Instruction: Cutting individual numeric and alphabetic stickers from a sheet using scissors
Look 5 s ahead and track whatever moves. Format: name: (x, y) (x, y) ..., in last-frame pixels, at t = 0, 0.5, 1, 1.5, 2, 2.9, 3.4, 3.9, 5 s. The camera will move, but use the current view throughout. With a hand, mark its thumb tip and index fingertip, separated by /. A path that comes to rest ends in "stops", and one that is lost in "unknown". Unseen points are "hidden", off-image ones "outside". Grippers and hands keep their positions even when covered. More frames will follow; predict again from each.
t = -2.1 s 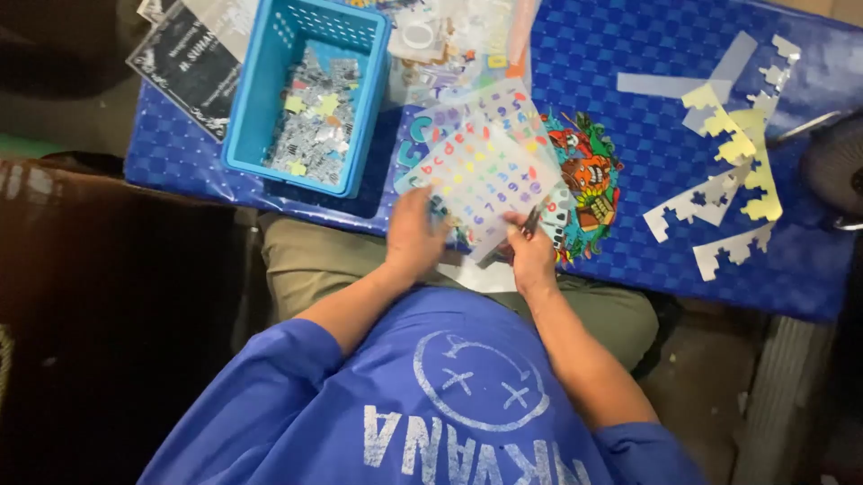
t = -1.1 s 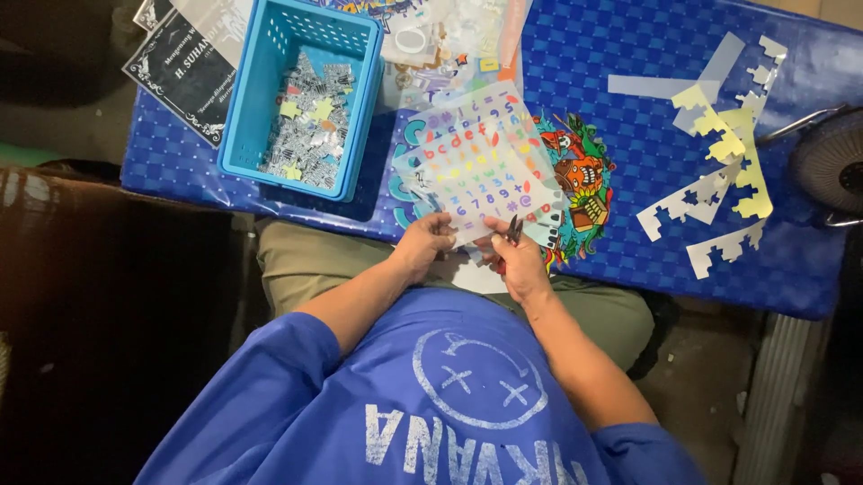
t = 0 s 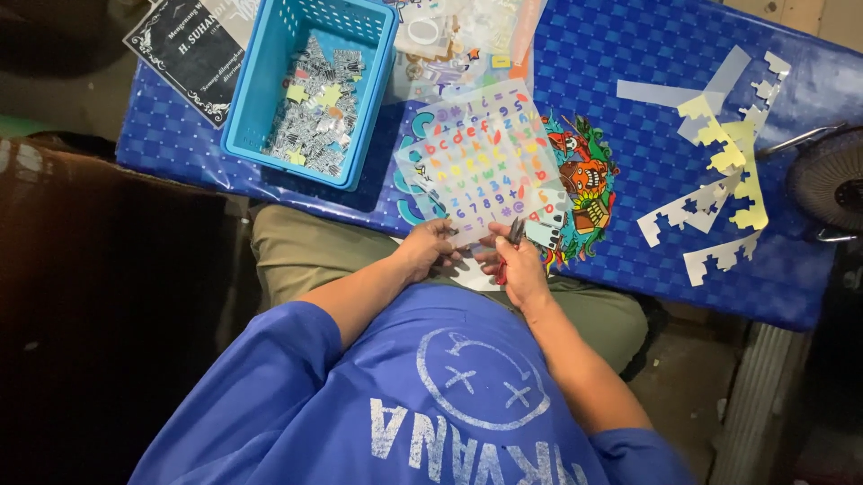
translucent sheet of colorful letter and number stickers: (480, 178) (479, 179) (491, 185) (483, 191) (466, 169) (477, 180) (499, 189) (499, 188) (496, 182)
small red-handled scissors: (511, 247) (507, 252) (520, 243) (519, 240) (517, 254) (518, 250) (534, 237) (534, 237) (525, 239)
left hand: (455, 248)/(457, 229) (453, 248)/(450, 220) (468, 213)/(467, 222) (478, 217)/(478, 223) (478, 211)/(473, 217) (485, 230)/(477, 232) (476, 251)/(471, 259) (472, 244)/(471, 247) (485, 217)/(479, 235)
right hand: (498, 240)/(492, 225) (492, 242)/(484, 230) (507, 238)/(498, 231) (505, 237)/(494, 231) (519, 230)/(502, 229) (509, 233)/(504, 231) (526, 229)/(518, 225) (530, 229)/(522, 225) (517, 230)/(508, 224)

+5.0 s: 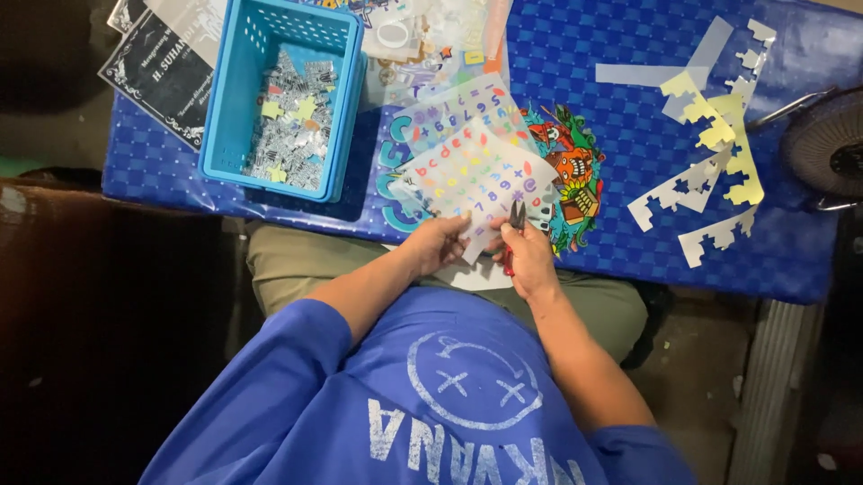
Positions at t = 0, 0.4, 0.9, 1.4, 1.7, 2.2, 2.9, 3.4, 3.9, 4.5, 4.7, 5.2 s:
translucent sheet of colorful letter and number stickers: (480, 179) (471, 184) (470, 170) (468, 174) (468, 178) (463, 179) (475, 178) stops
small red-handled scissors: (514, 234) (516, 228) (500, 267) (492, 263) (488, 262) (490, 255) (504, 240) (506, 238) (507, 237) stops
left hand: (472, 216)/(468, 234) (473, 222)/(473, 238) (481, 224)/(476, 233) (478, 214)/(478, 232) (475, 214)/(477, 234) (485, 222)/(479, 237) (509, 218)/(501, 234) (509, 221)/(504, 239) (499, 216)/(499, 236) stops
right hand: (505, 226)/(496, 221) (506, 223)/(497, 224) (498, 243)/(482, 243) (491, 245)/(474, 253) (488, 247)/(470, 258) (495, 243)/(478, 250) (504, 239)/(490, 240) (507, 238)/(493, 242) (506, 236)/(494, 239) (506, 234)/(494, 235) (507, 235)/(495, 237) (512, 231)/(498, 241)

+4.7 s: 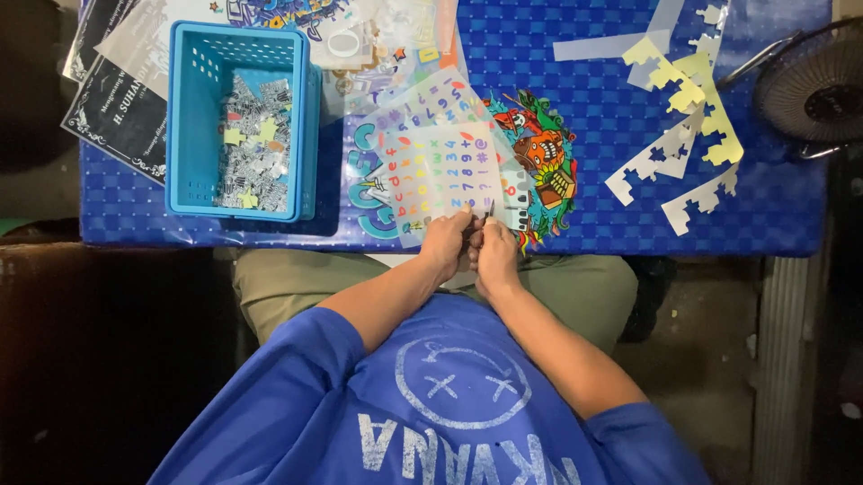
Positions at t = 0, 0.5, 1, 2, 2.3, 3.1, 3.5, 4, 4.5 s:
left hand: (470, 208)/(477, 226) (474, 211)/(480, 229) (472, 213)/(479, 229) (471, 208)/(476, 226) (473, 211)/(478, 227) (482, 207)/(479, 230) (477, 209)/(476, 229) (478, 227)/(474, 238) (472, 212)/(468, 233)

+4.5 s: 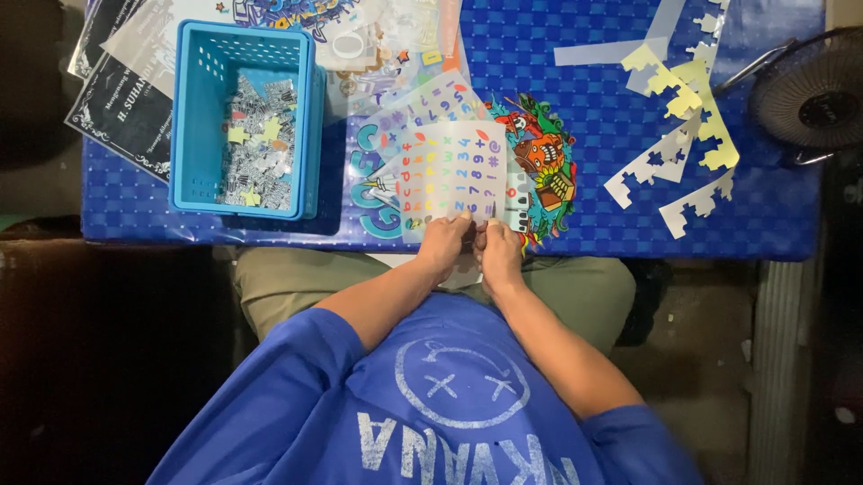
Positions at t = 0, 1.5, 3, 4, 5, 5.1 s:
small red-handled scissors: (488, 225) (487, 225) (478, 226) (468, 245) (458, 242) (457, 240)
left hand: (473, 214)/(469, 234) (463, 233)/(465, 229) (460, 218)/(452, 227) (443, 225)/(435, 223) (446, 212)/(443, 220) (445, 214)/(441, 222)
right hand: (490, 229)/(478, 238) (490, 223)/(479, 242) (479, 233)/(467, 240) (469, 238)/(460, 250) (459, 236)/(449, 255) (459, 236)/(448, 252)

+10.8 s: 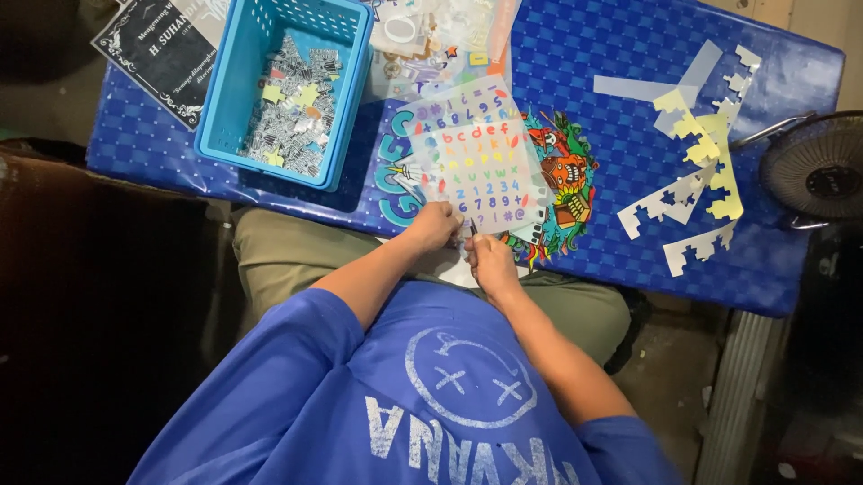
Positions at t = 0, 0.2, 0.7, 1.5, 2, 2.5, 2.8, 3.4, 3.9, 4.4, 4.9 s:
translucent sheet of colorful letter and number stickers: (483, 178) (482, 177) (475, 167) (473, 177) (458, 171) (453, 177) (464, 169) (449, 165) (450, 168) (466, 168) (475, 165)
small red-handled scissors: (475, 237) (474, 237) (508, 233) (515, 225) (507, 206) (502, 200) (495, 215) (482, 242) stops
left hand: (457, 223)/(454, 231) (457, 224)/(453, 232) (469, 217)/(466, 219) (478, 210)/(474, 233) (470, 213)/(457, 209) (469, 197)/(461, 218) (477, 213)/(465, 223) (462, 203)/(446, 210) (452, 207)/(440, 212) (466, 209)/(446, 215) (466, 210)/(455, 218)
right hand: (478, 238)/(465, 249) (478, 238)/(465, 249) (501, 228)/(492, 240) (512, 211)/(502, 214) (497, 206)/(494, 215) (499, 204)/(501, 210) (514, 179)/(511, 180) (487, 239)/(468, 245) (485, 237)/(470, 248) (493, 233)/(486, 260) (493, 238)/(493, 266)

